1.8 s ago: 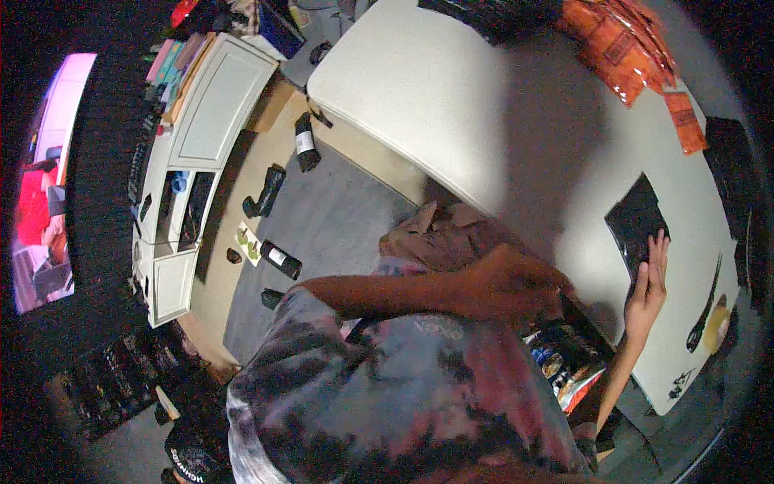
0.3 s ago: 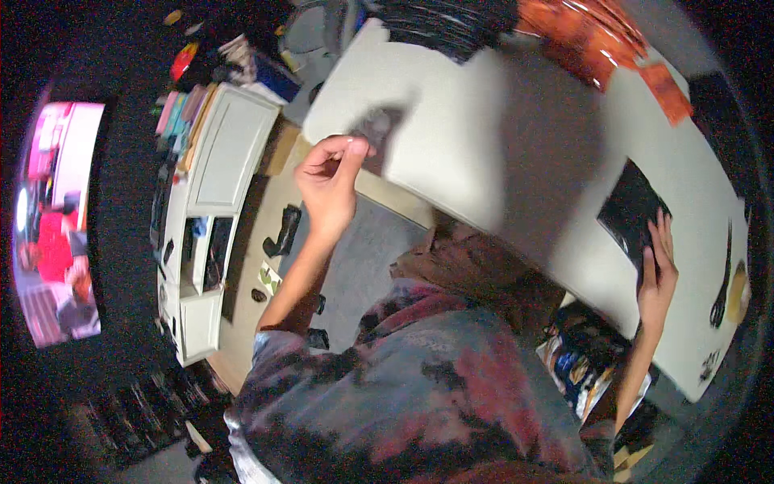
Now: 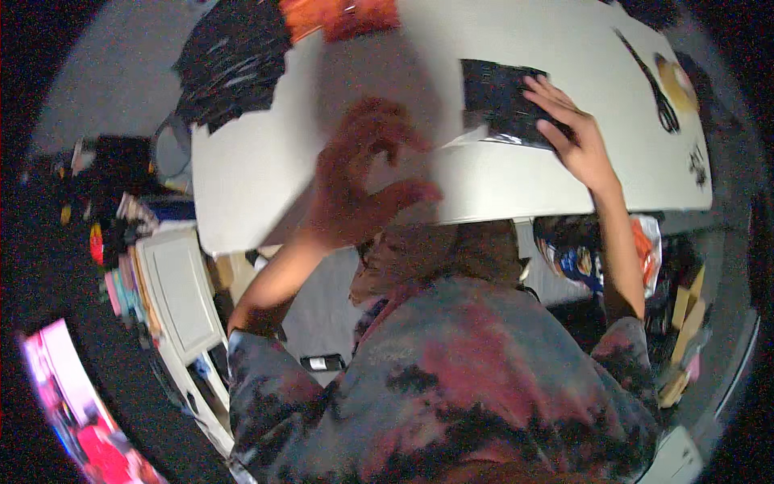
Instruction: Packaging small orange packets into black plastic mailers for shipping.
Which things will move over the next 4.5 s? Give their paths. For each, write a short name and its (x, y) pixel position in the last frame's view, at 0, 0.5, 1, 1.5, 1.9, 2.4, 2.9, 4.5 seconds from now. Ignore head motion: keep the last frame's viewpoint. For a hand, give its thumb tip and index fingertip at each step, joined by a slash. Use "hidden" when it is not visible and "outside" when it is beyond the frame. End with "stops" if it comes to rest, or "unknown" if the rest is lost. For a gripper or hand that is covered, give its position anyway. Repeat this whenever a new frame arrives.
strip of clear tape: (461, 138) (537, 107) (541, 107) (540, 125) (522, 111) (519, 114) (516, 115) hidden
left hand: (425, 179)/(414, 143) (509, 131)/(520, 100) (512, 131)/(523, 100) (509, 123)/(519, 106) (504, 124)/(504, 106) (499, 124)/(502, 107) (499, 123)/(501, 106) (482, 129)/(503, 133)
right hand: (542, 122)/(529, 91) (544, 127)/(535, 94) (553, 111)/(554, 102) (559, 116)/(555, 114) (534, 107)/(532, 108) (530, 112)/(531, 112) (530, 113)/(533, 113) (531, 118)/(541, 110)

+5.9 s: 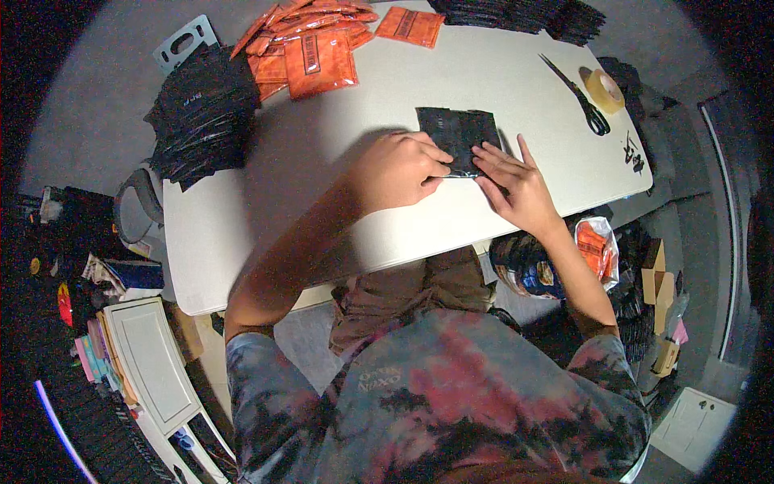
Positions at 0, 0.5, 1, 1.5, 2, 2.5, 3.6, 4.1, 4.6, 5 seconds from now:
folded black plastic mailer: (460, 143) (463, 168) (450, 174) (451, 175) (449, 177) (481, 130) outside outside outside outside
left hand: (438, 187)/(444, 171) (428, 121)/(432, 112) (434, 171)/(438, 133) (431, 172)/(432, 136) (436, 141)/(433, 127) (448, 105)/(451, 93) (386, 80)/(392, 82) (387, 83)/(394, 85) (389, 81)/(394, 84) (394, 87)/(398, 85)
right hand: (482, 182)/(478, 163) (494, 125)/(493, 124) (436, 184)/(452, 134) (431, 192)/(453, 135) (456, 187)/(479, 129) (512, 171)/(514, 152) outside outside outside (415, 46)/(421, 32)

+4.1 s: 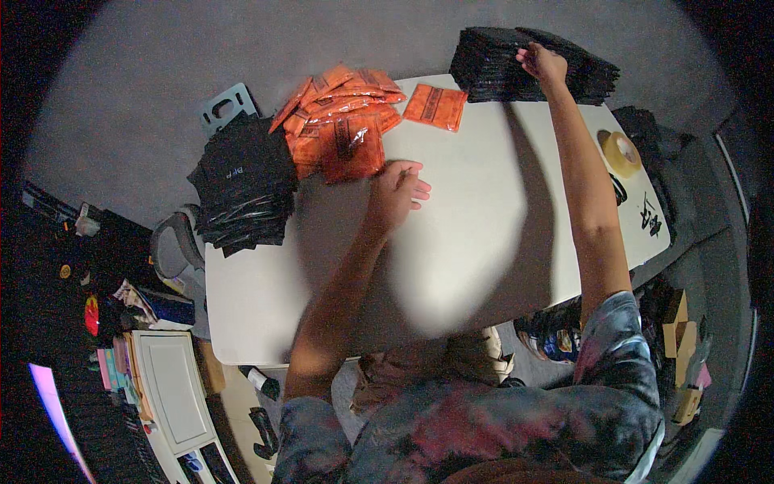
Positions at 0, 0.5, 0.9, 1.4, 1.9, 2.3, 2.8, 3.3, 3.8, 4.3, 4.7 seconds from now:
small orange packet: (435, 106) (435, 106) (443, 104) (461, 192) (461, 191) (471, 199) (474, 185) (477, 194) (554, 189) stops
black plastic mailer marked BFP: (244, 161) (244, 161) (244, 161) (244, 161) (244, 161) (244, 161) (244, 161) (244, 161) (236, 168) (265, 170) (471, 160)
left hand: (411, 170)/(417, 169) (412, 168)/(417, 168) (418, 174)/(421, 169) (435, 184)/(433, 160) (431, 194)/(428, 158) (465, 160)/(458, 123) (478, 180)/(475, 150) (480, 182)/(478, 157) (267, 178)/(257, 161) (289, 185)/(284, 180) (458, 200)/(472, 191)
right hand: (527, 42)/(522, 46) (521, 49)/(521, 66) (436, 127)/(443, 111) (439, 183)/(435, 157) (432, 196)/(428, 157) (444, 190)/(440, 151) (454, 203)/(447, 167) (456, 203)/(447, 176) (482, 177)/(466, 158) (475, 182)/(466, 157) (502, 171)/(497, 149)

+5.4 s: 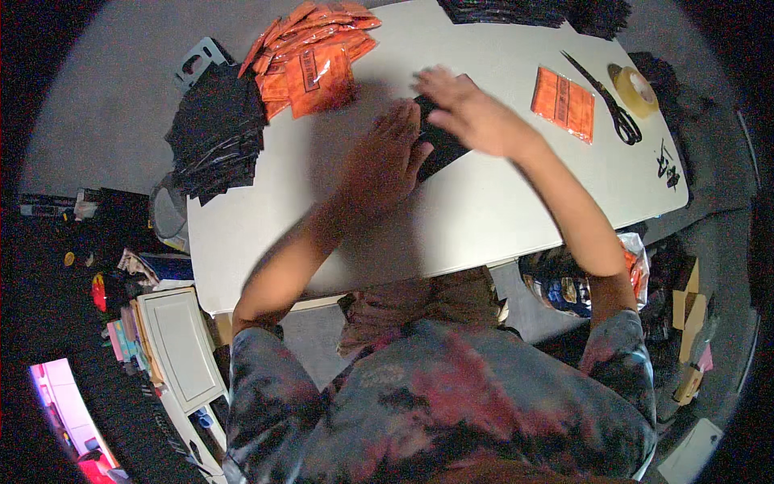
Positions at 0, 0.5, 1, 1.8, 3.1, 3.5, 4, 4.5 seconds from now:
small orange packet: (564, 104) (564, 104) (564, 104) (562, 103) (550, 136) stops
black plastic mailer marked BFP: (433, 131) (430, 128) (420, 127) (424, 136) (424, 136) (424, 136) (424, 136) (454, 214)
black scissors: (607, 99) (607, 99) (607, 99) (607, 99) (607, 98) (620, 114) (552, 294) (532, 314)
left hand: (428, 157)/(417, 118) (435, 173)/(392, 114) (434, 176)/(387, 113) (408, 174)/(376, 108) (479, 175)/(476, 168) (489, 220)/(487, 214) (496, 309)/(499, 306) (493, 278)/(490, 234)
right hand: (439, 117)/(426, 81) (422, 157)/(409, 106) unknown

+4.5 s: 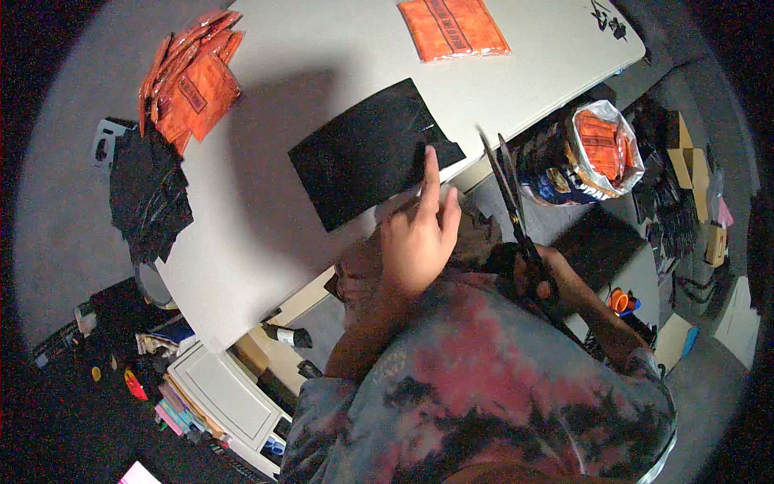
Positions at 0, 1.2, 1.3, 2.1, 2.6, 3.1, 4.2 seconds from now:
black plastic mailer marked BFP: (373, 151) (391, 153) (392, 155) (395, 156) (399, 156) (398, 155) (388, 155)
black scissors: (518, 221) (511, 236) (510, 236) (509, 231) (509, 230) (509, 230) (536, 199)
left hand: (454, 199)/(430, 155) (455, 166)/(463, 188) (460, 167)/(464, 193) (458, 166)/(463, 189) (466, 167)/(468, 193) (464, 166)/(468, 186) (498, 192)/(495, 171)
right hand: (524, 285)/(519, 271) (514, 292)/(518, 290) (509, 296)/(518, 290) (516, 263)/(514, 283) (503, 292)/(517, 286) (501, 299)/(515, 286) (540, 267)/(553, 266)

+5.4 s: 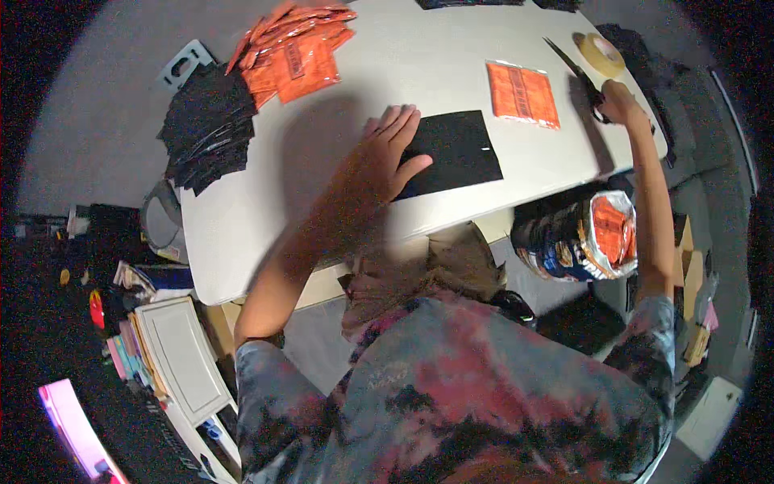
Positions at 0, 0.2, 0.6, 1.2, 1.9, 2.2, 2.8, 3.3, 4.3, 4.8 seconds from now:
small orange packet: (522, 94) (522, 94) (522, 94) (522, 94) (509, 90) (505, 96) (508, 127) (512, 142) (524, 155) (521, 155)
black plastic mailer marked BFP: (438, 155) (429, 152) (429, 149) (424, 151) (406, 146) (403, 143) (387, 137) stops
left hand: (425, 164)/(415, 117) (390, 173)/(379, 126) (392, 195)/(373, 131) (391, 203)/(370, 130) (418, 143)/(411, 94) (447, 142)/(448, 106) (433, 135)/(437, 107) (494, 197)/(503, 149) (504, 166)/(493, 157) (503, 145)/(489, 130)
right hand: (596, 95)/(597, 92) (465, 123)/(463, 101) (399, 185)/(393, 127) (418, 189)/(428, 108) (516, 99)/(510, 83) (487, 108)/(499, 73) (481, 133)/(490, 89) (491, 157)/(494, 102) (545, 181)/(547, 166) (546, 163)/(549, 166)

